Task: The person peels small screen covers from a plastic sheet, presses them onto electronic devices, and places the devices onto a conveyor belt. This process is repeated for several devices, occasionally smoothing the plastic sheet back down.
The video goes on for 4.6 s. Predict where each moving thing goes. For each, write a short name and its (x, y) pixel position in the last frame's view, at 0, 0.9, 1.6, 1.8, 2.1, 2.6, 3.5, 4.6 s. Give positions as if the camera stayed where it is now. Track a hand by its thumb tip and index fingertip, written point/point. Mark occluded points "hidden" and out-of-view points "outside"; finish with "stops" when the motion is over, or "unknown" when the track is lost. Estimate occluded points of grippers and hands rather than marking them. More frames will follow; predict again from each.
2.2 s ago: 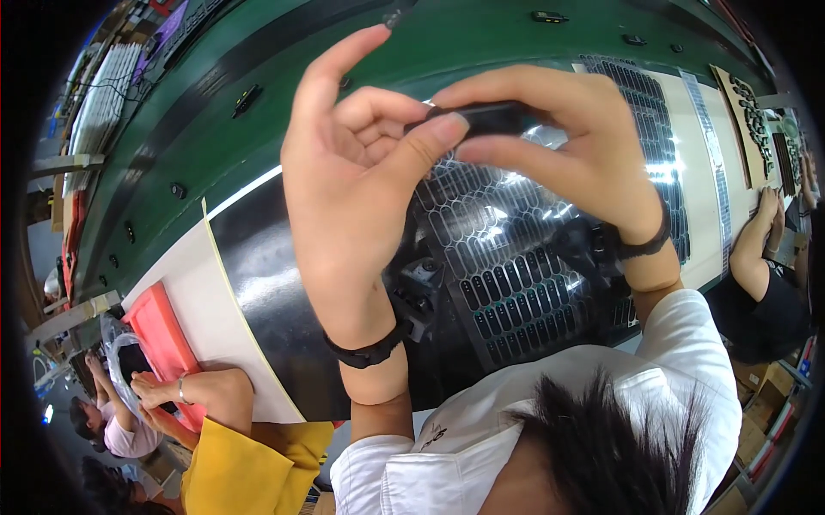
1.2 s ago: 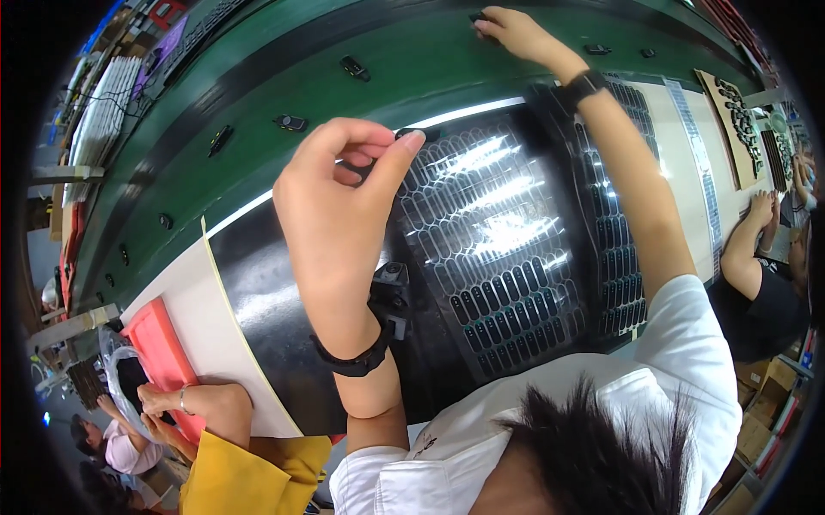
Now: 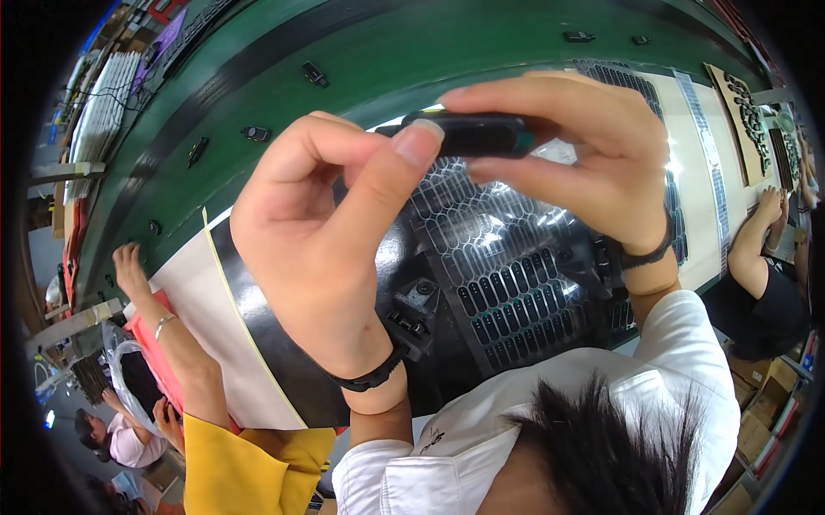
small black electronic device: (464, 131) (424, 125) (411, 85) stops
clear plastic sheet of screen covers: (492, 242) (492, 242) (492, 242) (492, 242) (492, 242) (471, 216) (471, 197) (471, 210)
black oval screen cover: (472, 136) (444, 129) hidden hidden hidden hidden hidden hidden
left hand: (410, 143)/(395, 157) (426, 121)/(412, 130) (437, 261)/(398, 270) (445, 287)/(404, 294) (450, 281)/(409, 281) (427, 279)/(422, 281) (518, 309)/(492, 255) (420, 287)/(373, 239)
right hand: (490, 170)/(461, 98) (473, 127)/(449, 97) (586, 128)/(570, 89) (599, 201)/(576, 170) (550, 247)/(526, 234) (539, 248)/(526, 236) (501, 237)/(511, 213) (538, 230)/(524, 211)

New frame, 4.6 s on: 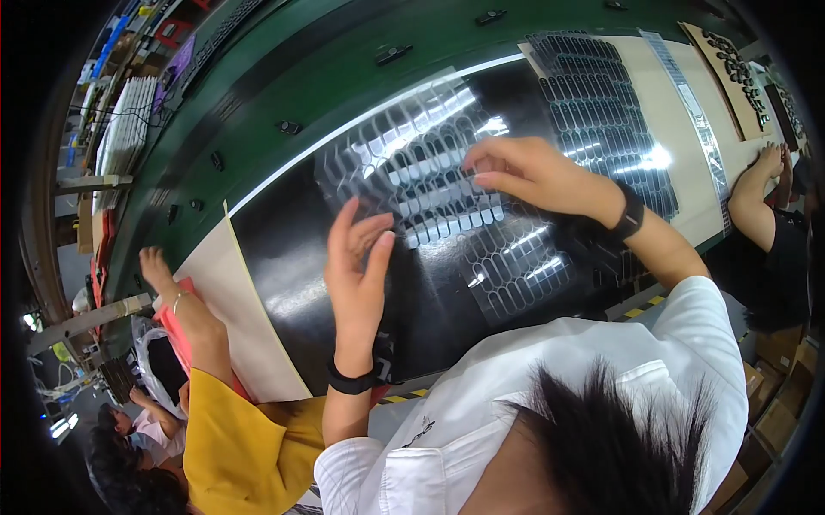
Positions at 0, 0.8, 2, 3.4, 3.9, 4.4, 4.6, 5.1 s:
small black electronic device: (392, 54) (392, 54) (325, 85) (344, 110) (345, 111) (344, 92) (344, 84) (343, 66)
small black electronic device: (490, 17) (490, 17) (490, 17) (490, 17) (490, 17) (490, 17) (328, 60) (347, 104)
clear plastic sheet of screen covers: (412, 165) (452, 206) (403, 162) stops
black oval screen cover: hidden hidden (319, 144) (357, 113) (350, 112) hidden hidden hidden
black oval screen cover: hidden hidden (317, 196) (338, 174) (339, 171) (338, 128) (337, 124) (329, 118)
black oval screen cover: hidden hidden (232, 98) (249, 72) (294, 65) (294, 73) (296, 71) (242, 83)
left hand: (390, 242)/(349, 204) (440, 230)/(434, 214) (272, 163)/(214, 134) (312, 107)/(240, 93) (329, 107)/(292, 84) (328, 126)/(280, 91) (327, 128)/(278, 91) (301, 131)/(228, 104)
right hand: (489, 182)/(475, 168) (450, 168)/(439, 129) (326, 98)/(318, 82) (375, 128)/(345, 91) (368, 86)/(353, 85) (349, 67)/(348, 46) (343, 70)/(344, 53) (359, 127)/(337, 86)

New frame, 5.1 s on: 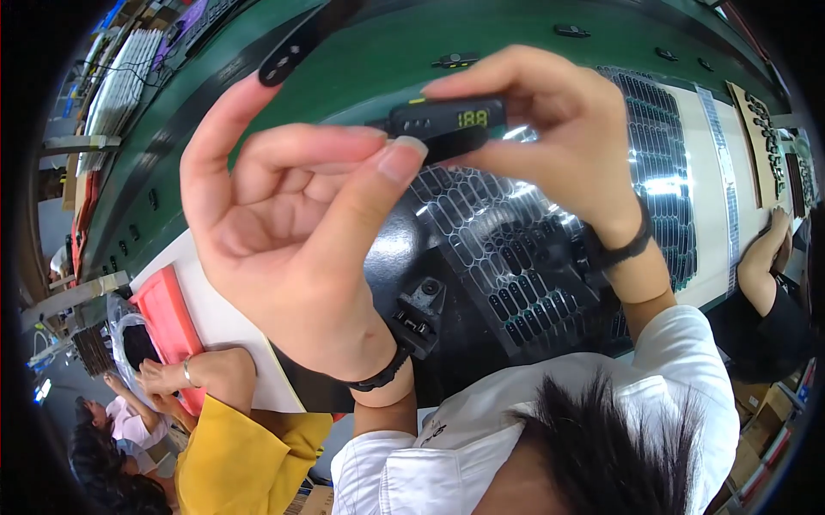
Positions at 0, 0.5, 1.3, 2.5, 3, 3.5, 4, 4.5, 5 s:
small black electronic device: (445, 116) (463, 155) (413, 156) (351, 76) stops
small black electronic device: (571, 30) (571, 30) (571, 30) (460, 111) (481, 121) (478, 121) (451, 44) (473, 58) (473, 58)
small black electronic device: (665, 54) (665, 54) (665, 54) (665, 54) (665, 54) (665, 54) (665, 54) (665, 54) (585, 38)
black oval screen cover: (447, 145) (472, 158) (437, 152) hidden hidden hidden hidden hidden hidden
black oval screen cover: (303, 41) (351, 43) (405, 58) (468, 128) (493, 132) (488, 123) hidden hidden hidden
left hand: (397, 153)/(266, 73) (424, 162)/(296, 63) (421, 132)/(377, 71) (412, 133)/(406, 147) (436, 128)/(423, 154) (440, 123)/(420, 137) (438, 132)/(428, 134) (520, 236)/(517, 238) (536, 235)/(535, 212)
right hand: (454, 152)/(439, 87) (466, 178)/(451, 120) (465, 161)/(440, 122) (474, 135)/(459, 76) (493, 161)/(488, 89) (491, 144)/(475, 91) (463, 56)/(462, 42) (490, 190)/(484, 151) (513, 68)/(520, 38)

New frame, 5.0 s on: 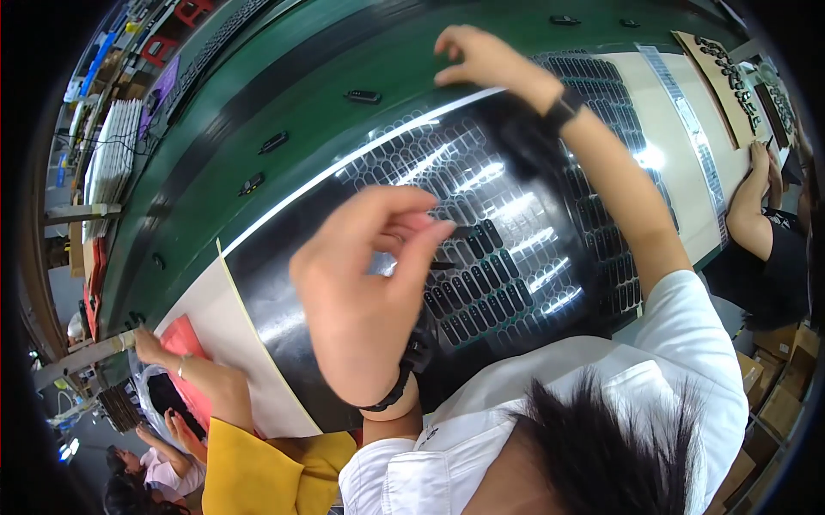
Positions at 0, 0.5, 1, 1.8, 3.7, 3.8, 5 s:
small black electronic device: (432, 58) (384, 79) (366, 156) (363, 168) (322, 101) stops
small black electronic device: (563, 19) (563, 19) (563, 19) (563, 19) (389, 170) (389, 171) (393, 164)
black oval screen cover: (462, 232) (371, 185) (377, 168) (386, 169) hidden hidden hidden
black oval screen cover: (441, 265) (349, 265) hidden hidden (397, 176) (397, 177) (405, 165)
black oval screen cover: hidden (313, 132) (295, 107) (331, 120) (267, 106) (266, 108) (301, 87)
left hand: (441, 231)/(429, 211) (344, 195)/(285, 150) (334, 173)/(254, 134) (353, 171)/(281, 128) (345, 200)/(255, 132) (346, 202)/(255, 132) (360, 172)/(284, 108)
right hand: (440, 84)/(441, 55) (400, 89)/(385, 68) (402, 177)/(370, 125) (403, 188)/(374, 140) (416, 193)/(385, 144) (416, 193)/(385, 144) (416, 184)/(387, 140)

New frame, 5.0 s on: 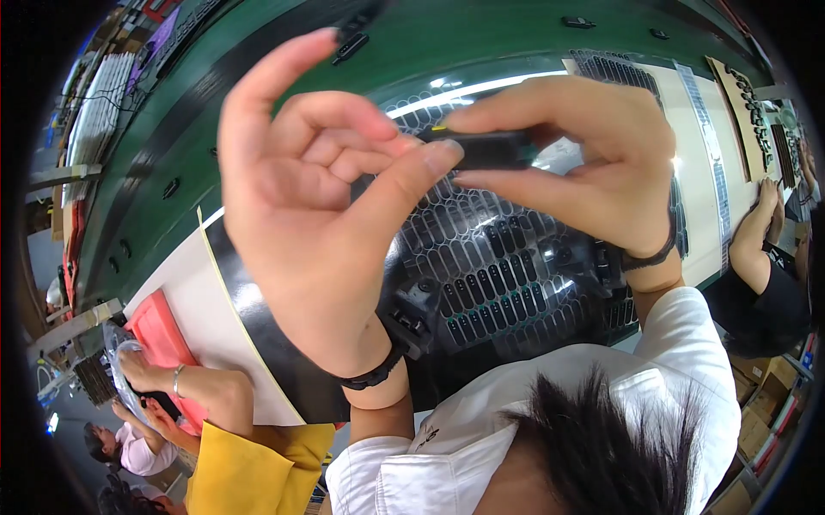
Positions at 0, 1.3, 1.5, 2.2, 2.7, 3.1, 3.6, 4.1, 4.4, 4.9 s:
small black electronic device: (477, 148) (284, 121) stops
small black electronic device: (577, 22) (487, 20) (468, 79) (493, 123) (488, 121) (483, 116) (426, 48) (481, 115) stops
black oval screen cover: (361, 18) (460, 101) (475, 117) (506, 129) (501, 125) (496, 119) hidden hidden hidden hidden
left hand: (424, 148)/(325, 44) (393, 123)/(388, 121) (406, 123)/(409, 126) (437, 129)/(425, 138) (436, 121)/(424, 136) (454, 106)/(445, 114) (358, 131)/(354, 129) outside outside outside
right hand: (486, 175)/(469, 114) (478, 35)/(472, 13) (474, 105)/(458, 49) (491, 155)/(474, 90) (490, 152)/(472, 92) (494, 130)/(470, 91) (442, 40)/(434, 35) (706, 495)/(684, 495) outside outside

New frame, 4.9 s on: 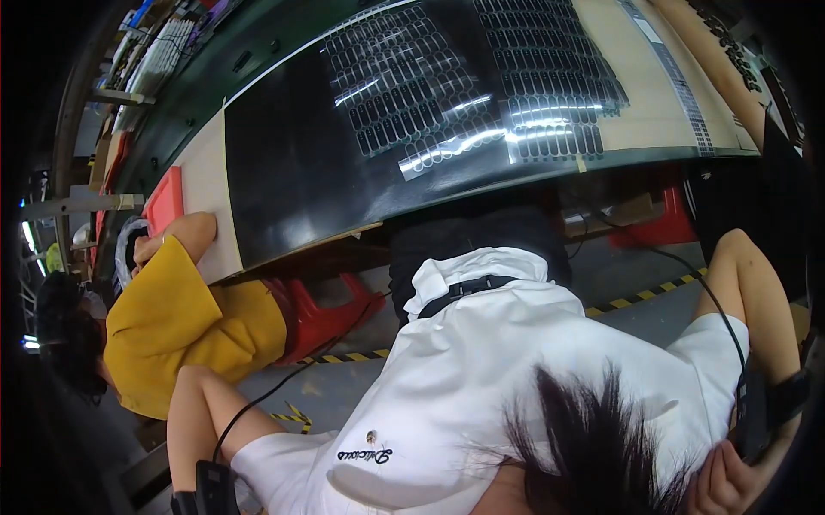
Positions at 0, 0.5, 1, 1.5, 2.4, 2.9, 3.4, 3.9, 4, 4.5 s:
clear plastic sheet of screen covers: (393, 77) (393, 77) (393, 77) (380, 64) outside stops
black oval screen cover: hidden hidden hidden hidden outside outside outside outside (340, 3) hidden
black oval screen cover: hidden hidden hidden hidden (263, 8) (276, 1) (279, 8) (289, 11) (290, 11) (298, 13)
left hand: outside (171, 461)/(188, 440) (401, 66)/(397, 55) (418, 62)/(416, 52) outside outside outside outside (326, 7)/outside (308, 17)/outside
right hand: (728, 494)/(715, 495) (763, 431)/(746, 445) (398, 29)/(401, 17) (408, 56)/(408, 37) outside outside outside outside outside outside

